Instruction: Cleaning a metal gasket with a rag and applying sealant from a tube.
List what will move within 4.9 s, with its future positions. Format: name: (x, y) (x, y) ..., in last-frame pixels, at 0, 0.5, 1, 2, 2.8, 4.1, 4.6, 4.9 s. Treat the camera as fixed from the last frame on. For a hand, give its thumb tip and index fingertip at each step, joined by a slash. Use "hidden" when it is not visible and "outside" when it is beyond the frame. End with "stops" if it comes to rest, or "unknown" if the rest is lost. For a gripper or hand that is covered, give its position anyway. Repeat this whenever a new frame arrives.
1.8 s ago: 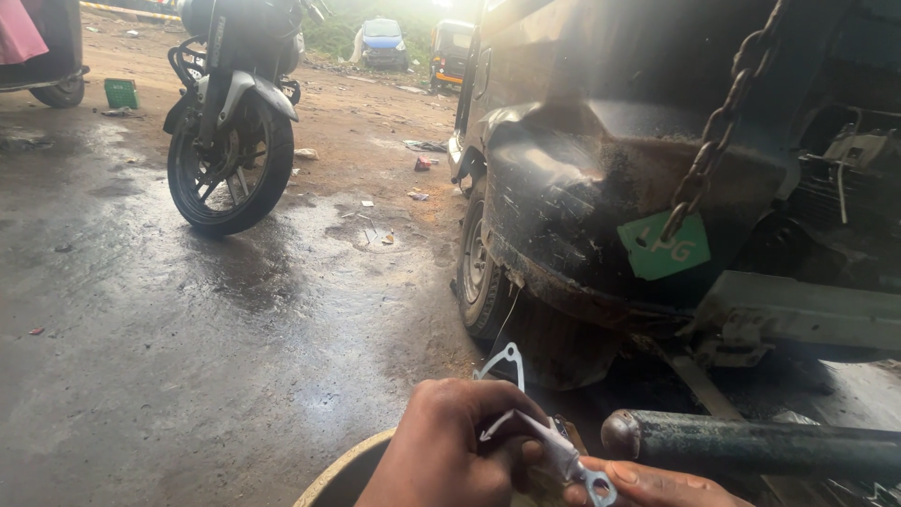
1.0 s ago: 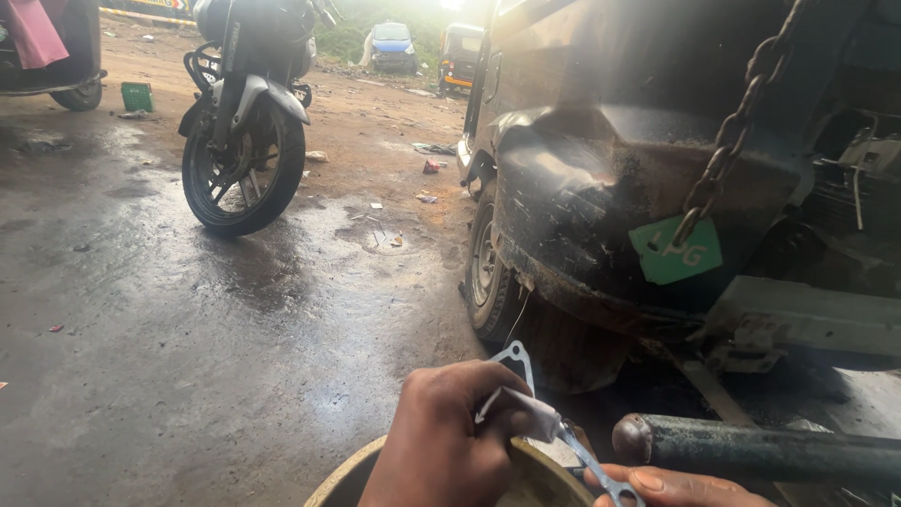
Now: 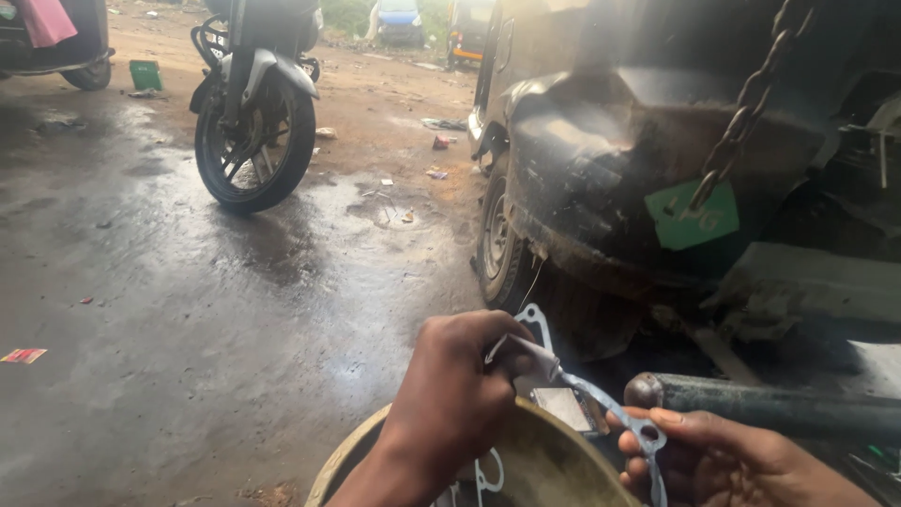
grey metal gasket: (583, 386) (593, 383) (616, 388) (600, 375) (590, 384) (589, 393) (593, 384) (602, 381)
silver sealant tube: (527, 355) (521, 347) (539, 351) (523, 340) (525, 330) (526, 336) stops
left hand: (520, 359)/(531, 353) (509, 350)/(531, 340) (511, 362)/(547, 342) (513, 342)/(522, 326) (514, 337)/(528, 326) (510, 341)/(530, 330) (495, 356)/(535, 337) (510, 342)/(542, 332)
right hand: (675, 412)/(647, 412) (656, 397)/(623, 398) (676, 399)/(646, 397) (687, 398)/(651, 418) (675, 402)/(644, 417) (675, 396)/(646, 420) (667, 396)/(638, 395) (668, 390)/(649, 392)

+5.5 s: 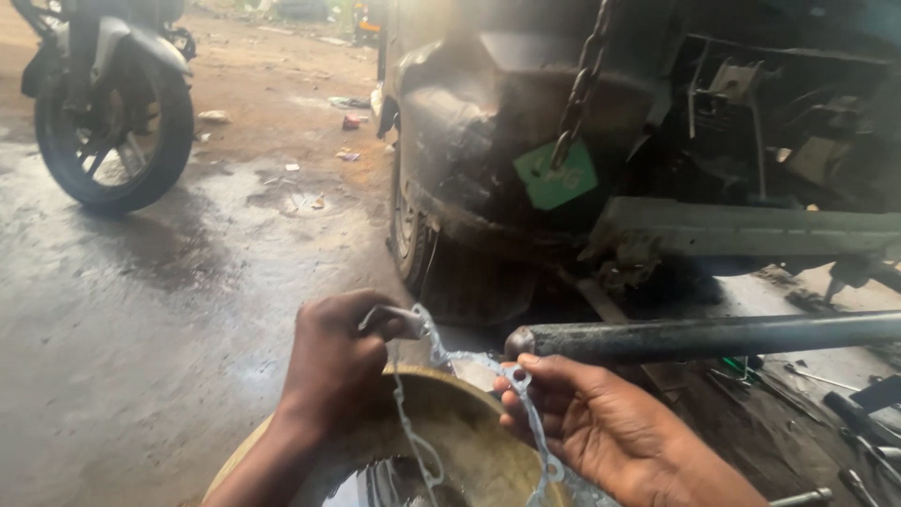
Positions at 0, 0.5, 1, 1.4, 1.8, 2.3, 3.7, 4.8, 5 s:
grey metal gasket: (476, 361) (483, 357) (480, 348) (477, 365) (481, 369) (472, 363) (490, 355) (496, 337) (510, 343)
silver sealant tube: (394, 318) (391, 312) (392, 307) (385, 313) (380, 319) (370, 314) (368, 323) (365, 329) (355, 335)
left hand: (369, 334)/(405, 309) (377, 316)/(400, 303) (376, 313)/(403, 298) (380, 315)/(383, 301) (384, 323)/(388, 306) (391, 322)/(387, 311) (381, 325)/(385, 317) (372, 329)/(375, 325) (368, 336)/(369, 332)
right hand: (532, 355)/(519, 364) (536, 358)/(519, 365) (536, 348)/(519, 355) (542, 363)/(516, 376) (537, 361)/(516, 380) (533, 363)/(517, 381) (561, 357)/(547, 372) (574, 344)/(551, 355) (590, 348)/(569, 357)

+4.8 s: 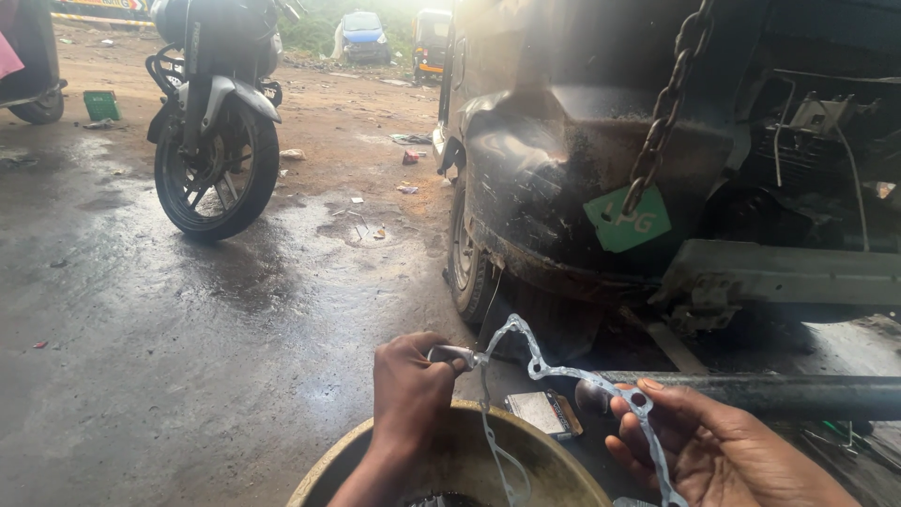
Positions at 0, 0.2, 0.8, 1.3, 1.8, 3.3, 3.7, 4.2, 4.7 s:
grey metal gasket: (574, 375) (587, 381) (624, 360) (631, 367) (582, 450) (605, 447) (610, 446) (617, 450) (616, 434)
silver sealant tube: (450, 356) (439, 361) (463, 365) (475, 393) (501, 428) (544, 389) (554, 404) (560, 411) (556, 398)
left hand: (457, 356)/(459, 353) (452, 363)/(451, 359) (453, 369)/(474, 356) (475, 409)/(493, 398) (501, 431)/(508, 427) (553, 414)/(558, 399) (552, 420)/(559, 396) (553, 425)/(572, 407) (551, 407)/(559, 401)
right hand: (660, 388)/(633, 397) (675, 394)/(651, 401) (744, 370)/(716, 392) (751, 384)/(715, 399) (657, 356)/(626, 399) (600, 413)/(582, 427) (603, 410)/(592, 421) (608, 409)/(595, 419) (615, 399)/(602, 411)

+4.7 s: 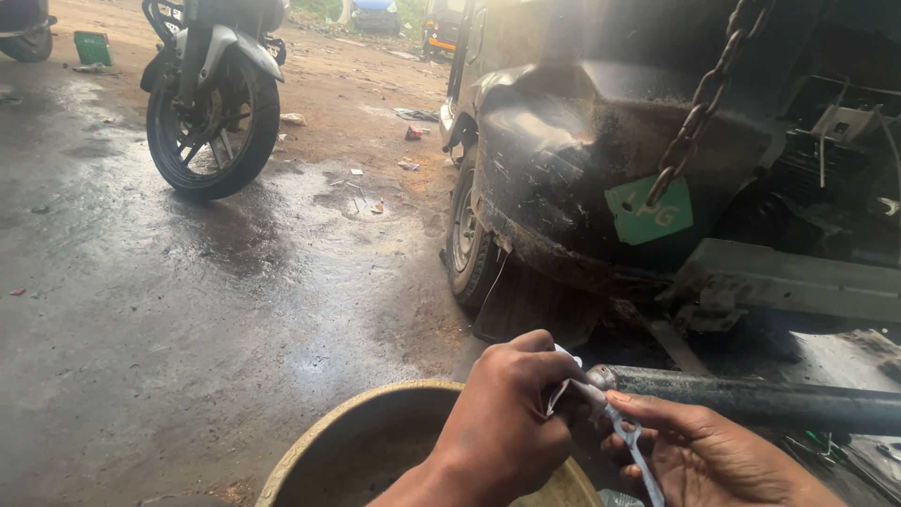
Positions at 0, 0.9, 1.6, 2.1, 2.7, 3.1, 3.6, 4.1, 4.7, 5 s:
grey metal gasket: (625, 434) (611, 425) (586, 396) (584, 388) (584, 386) (582, 371) (589, 363) (618, 386) (522, 389) (447, 391)
silver sealant tube: (577, 396) (559, 381) (538, 356) (531, 348) (523, 348) (507, 353) (499, 317) (530, 394) (510, 396) (535, 424)
left hand: (572, 405)/(579, 399) (553, 396)/(565, 382) (532, 368)/(549, 361) (533, 357)/(540, 350) (522, 356)/(531, 351) (502, 355)/(512, 358) (501, 302)/(526, 312) (530, 373)/(544, 388) (515, 388)/(509, 396) (544, 415)/(539, 418)
right hand: (627, 398)/(611, 410) (625, 408)/(601, 427) (638, 408)/(612, 426) (640, 407)/(616, 425) (647, 410)/(627, 424) (666, 403)/(644, 421) (733, 409)/(700, 426) (771, 423)/(748, 446) unknown

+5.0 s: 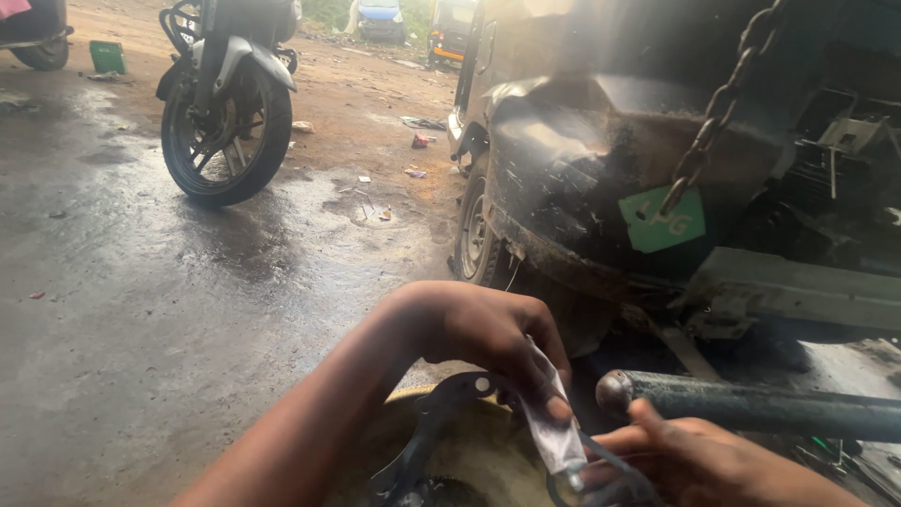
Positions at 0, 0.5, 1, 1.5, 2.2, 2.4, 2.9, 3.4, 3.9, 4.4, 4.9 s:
grey metal gasket: (465, 389) (458, 419) (565, 407) (599, 425) (627, 451) (624, 433) (623, 419) (616, 423) (596, 379) (603, 381) (614, 380)
silver sealant tube: (552, 420) (567, 453) (544, 350) (593, 362) (608, 385) (599, 375) (595, 361) (578, 349) (538, 327) (510, 321) (574, 321)
left hand: (562, 410)/(555, 415) (572, 447)/(559, 452) (544, 373)/(545, 372) (596, 379)/(601, 375) (603, 399)/(620, 392) (597, 386)/(615, 384) (579, 374)/(611, 371) (563, 362)/(593, 356) (523, 338)/(551, 337) (505, 322)/(519, 321) (581, 329)/(583, 323)
right hand: (641, 406)/(597, 463) (601, 450)/(540, 476) (598, 392)/(544, 423) (630, 403)/(594, 392) (641, 405)/(595, 404) (637, 394)/(598, 395) (648, 389)/(595, 394) (639, 396)/(580, 400) (644, 399)/(574, 400) (644, 393)/(576, 394) (663, 390)/(607, 397)

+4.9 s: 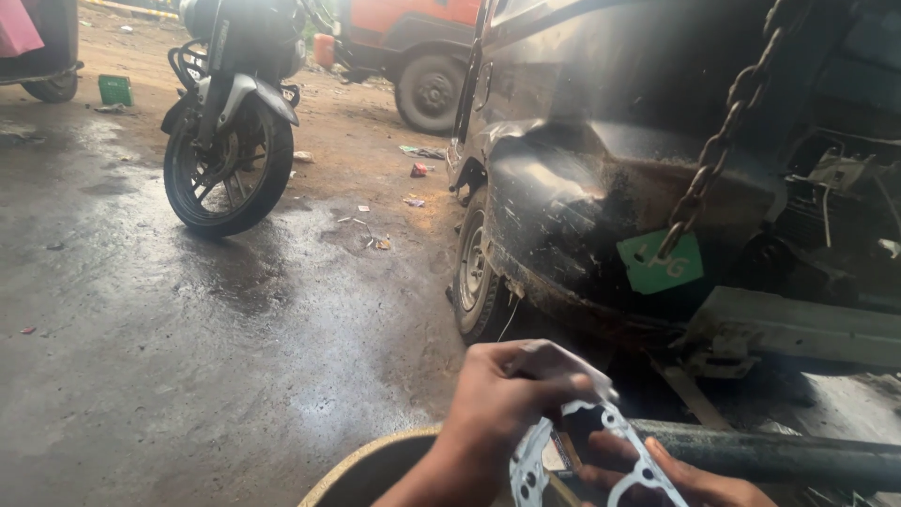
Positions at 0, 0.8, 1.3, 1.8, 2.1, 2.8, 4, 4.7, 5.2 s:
grey metal gasket: (608, 420) (634, 468) (633, 451) (642, 444) (646, 439) (646, 422) (651, 447) outside outside
silver sealant tube: (566, 369) (596, 432) (592, 431) (584, 432) (579, 437) (592, 433) (520, 340) (607, 471) outside
left hand: (573, 377)/(575, 370) (590, 443)/(615, 428) (615, 453)/(616, 437) (582, 435)/(601, 435) (572, 449)/(601, 441) (586, 445)/(613, 438) (532, 346)/(534, 322) (597, 477)/(618, 457) outside
right hand: (656, 431)/(602, 437) (651, 436)/(616, 453) (650, 431)/(609, 438) (662, 424)/(610, 423) (660, 415)/(603, 410) (663, 406)/(610, 392) (692, 417)/(617, 407) outside/(876, 482) outside

